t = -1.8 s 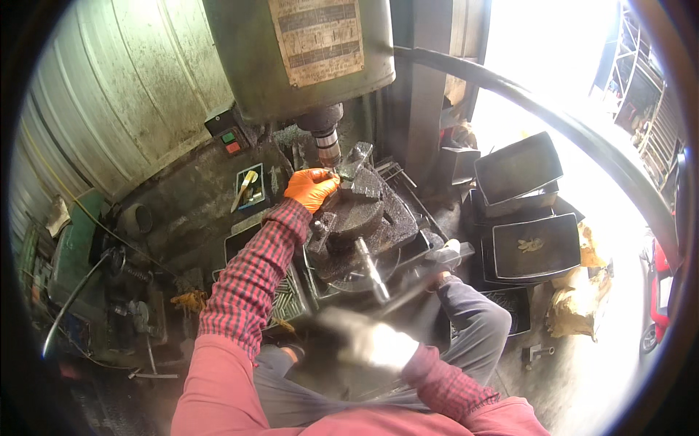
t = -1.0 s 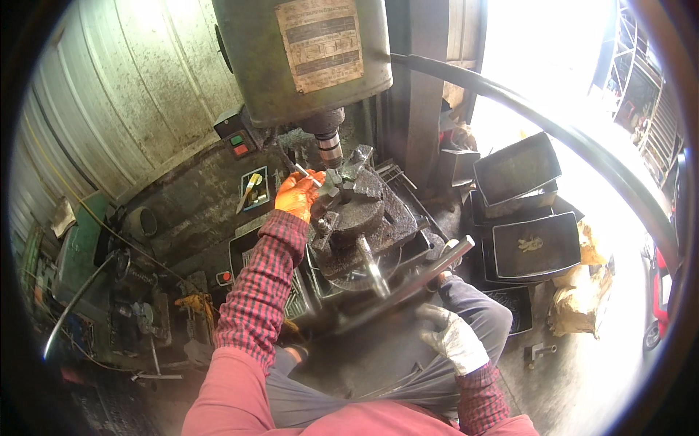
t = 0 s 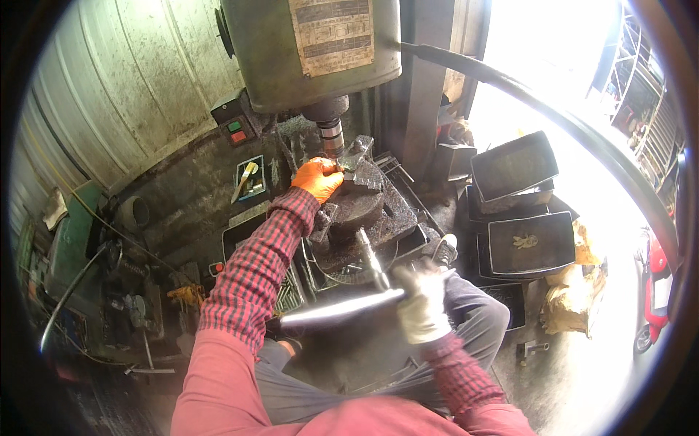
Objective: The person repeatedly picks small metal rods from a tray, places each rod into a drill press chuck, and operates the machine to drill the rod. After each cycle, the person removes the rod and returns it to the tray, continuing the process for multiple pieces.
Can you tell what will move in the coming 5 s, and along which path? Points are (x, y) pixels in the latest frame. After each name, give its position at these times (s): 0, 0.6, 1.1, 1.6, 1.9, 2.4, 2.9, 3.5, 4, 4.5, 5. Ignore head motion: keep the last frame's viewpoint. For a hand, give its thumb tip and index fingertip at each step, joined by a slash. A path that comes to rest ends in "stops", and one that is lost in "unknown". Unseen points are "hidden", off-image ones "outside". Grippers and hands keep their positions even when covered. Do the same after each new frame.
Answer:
small wooden-handled brush: (244, 181) (244, 181) (244, 181) (244, 182) (240, 178) (243, 195) (312, 178) (242, 178) stops
long drill press feed lever: (581, 129) (581, 129) (581, 129) (581, 129) (581, 129) (581, 129) (581, 129) (581, 129) (573, 130) (562, 139) (552, 148)
left hand: (340, 177)/(337, 172) (341, 178)/(339, 173) (343, 181)/(336, 163) (241, 201)/(228, 191) (229, 193)/(227, 186) (229, 205)/(228, 199) (287, 199)/(287, 183) (235, 189)/(230, 182) (210, 241)/(191, 230) (237, 267)/(223, 257) unknown
right hand: (395, 288)/(392, 273) (388, 289)/(384, 275) (395, 273)/(411, 239) (426, 257)/(446, 262) (425, 254)/(447, 260) (424, 257)/(449, 249) (425, 254)/(438, 254) (424, 254)/(449, 252) (625, 222)/(617, 203) unknown

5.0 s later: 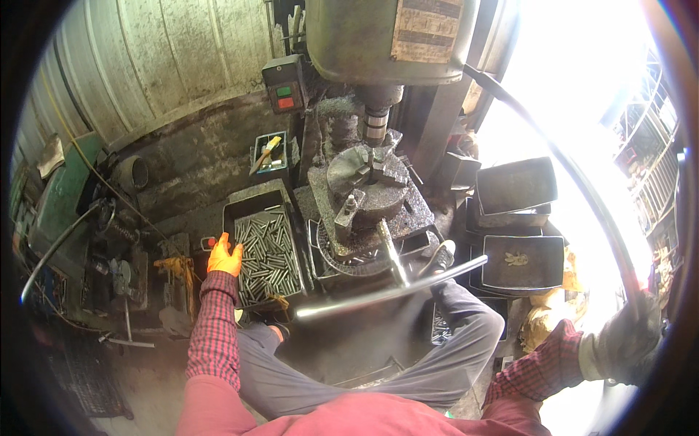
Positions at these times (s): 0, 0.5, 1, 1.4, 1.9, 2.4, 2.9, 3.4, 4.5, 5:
long drill press feed lever: (572, 172) (563, 173) (557, 178) (553, 181) (546, 184) (546, 186) (554, 179) (562, 178) hidden hidden
right hand: (649, 290)/(648, 309) (636, 301)/(635, 319) (628, 306)/(625, 326) (623, 312)/(619, 333) (614, 314)/(608, 337) (612, 313)/(599, 339) (625, 307)/(617, 327) (627, 295)/(624, 320) unknown

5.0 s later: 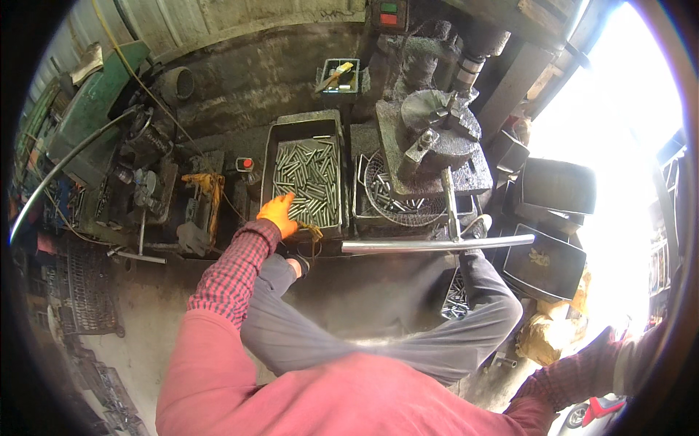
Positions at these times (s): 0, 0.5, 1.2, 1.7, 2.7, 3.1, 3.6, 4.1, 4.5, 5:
small metal rod: (449, 110) (449, 110) (449, 110) (449, 110) (436, 94) (398, 96) (375, 104) hidden hidden hidden
T-handle chuck key: (455, 244) (455, 244) (444, 245) (486, 249) (453, 245) stops
long drill press feed lever: hidden (665, 180) (653, 160) stops
left hand: (294, 224)/(290, 194) (313, 245)/(299, 207) (364, 251)/(380, 237) (407, 152)/(407, 144) (427, 88)/(429, 86) (374, 82)/(381, 88) (351, 93)/(356, 96) (354, 176)/(354, 181) (288, 149)/(279, 148) (293, 195)/(288, 192)

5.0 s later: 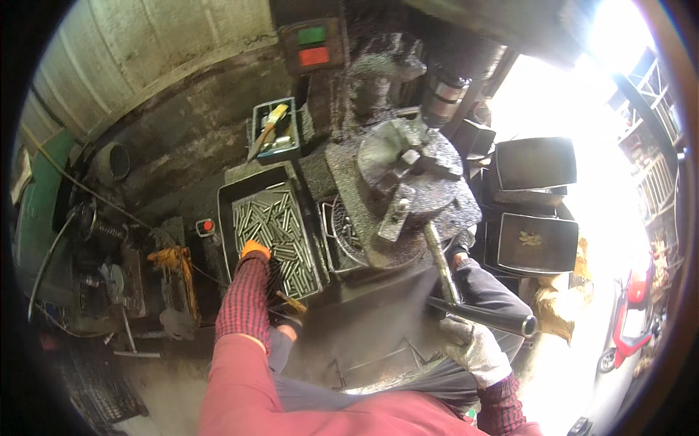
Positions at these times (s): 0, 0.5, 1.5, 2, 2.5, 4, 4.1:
small metal rod: hidden (362, 151) (408, 138) (410, 139) (410, 139) (407, 144) (407, 144)
T-handle chuck key: (457, 308) (457, 308) (453, 310) (448, 307) (452, 306) (442, 301) (442, 302)
small wooden-handled brush: (266, 130) (266, 130) (266, 130) (266, 130) (266, 130) (284, 159) (305, 158)
left hand: (263, 252)/(257, 249) (352, 151)/(354, 141) (407, 147)/(394, 138) (406, 143)/(394, 137) (405, 149)/(396, 132) (250, 171)/(252, 168) (268, 172)/(271, 166)
right hand: (447, 348)/(447, 324) (436, 360)/(434, 334) (404, 317)/(368, 303) (411, 314)/(406, 286) (516, 268)/(515, 251) (506, 270)/(507, 267) (506, 270)/(506, 267)

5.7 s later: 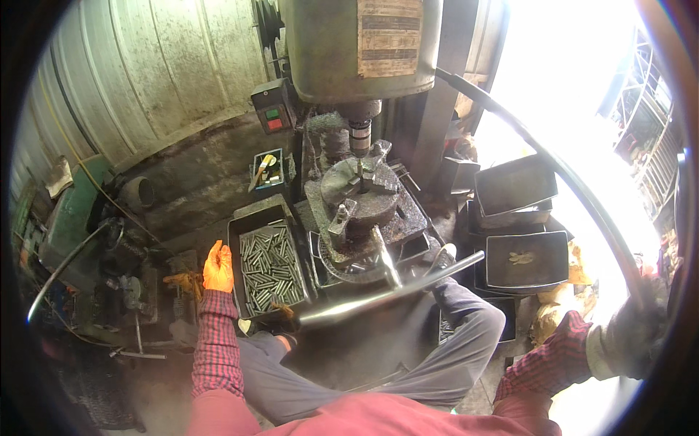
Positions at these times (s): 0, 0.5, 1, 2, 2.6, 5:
long drill press feed lever: (569, 174) (549, 169) (541, 174) (532, 176) (527, 180) hidden
left hand: (226, 248)/(219, 239) (257, 263)/(244, 252) (259, 267)/(244, 255) (258, 268)/(244, 256) (258, 269)/(244, 257) (254, 262)/(240, 252)

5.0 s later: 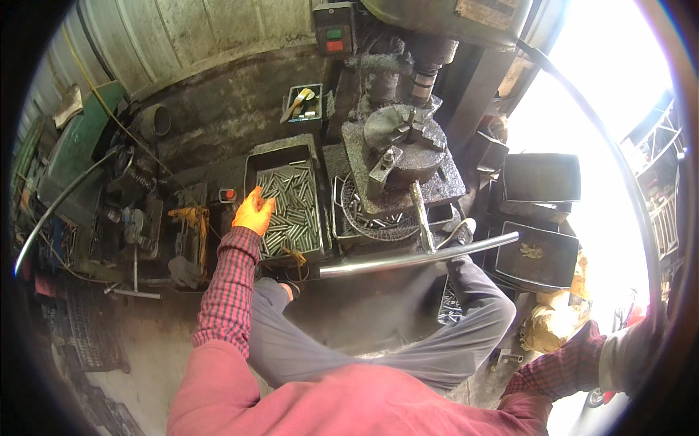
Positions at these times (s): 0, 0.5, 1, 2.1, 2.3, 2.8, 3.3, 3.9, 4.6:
small metal rod: (411, 124) (411, 124) (411, 124) (411, 124) (411, 124) (407, 118) (400, 118) (354, 105) (392, 109)
T-handle chuck key: (431, 256) (431, 256) (431, 256) (428, 255) (434, 255) (431, 255) (430, 255) (414, 255) (414, 255)
left hand: (272, 201)/(257, 189) (272, 200)/(257, 187) (269, 197)/(255, 185) (377, 263)/(376, 233) (395, 140)/(382, 126) (407, 126)/(400, 125) (400, 125)/(395, 124) (344, 108)/(341, 109) (392, 110)/(391, 108)

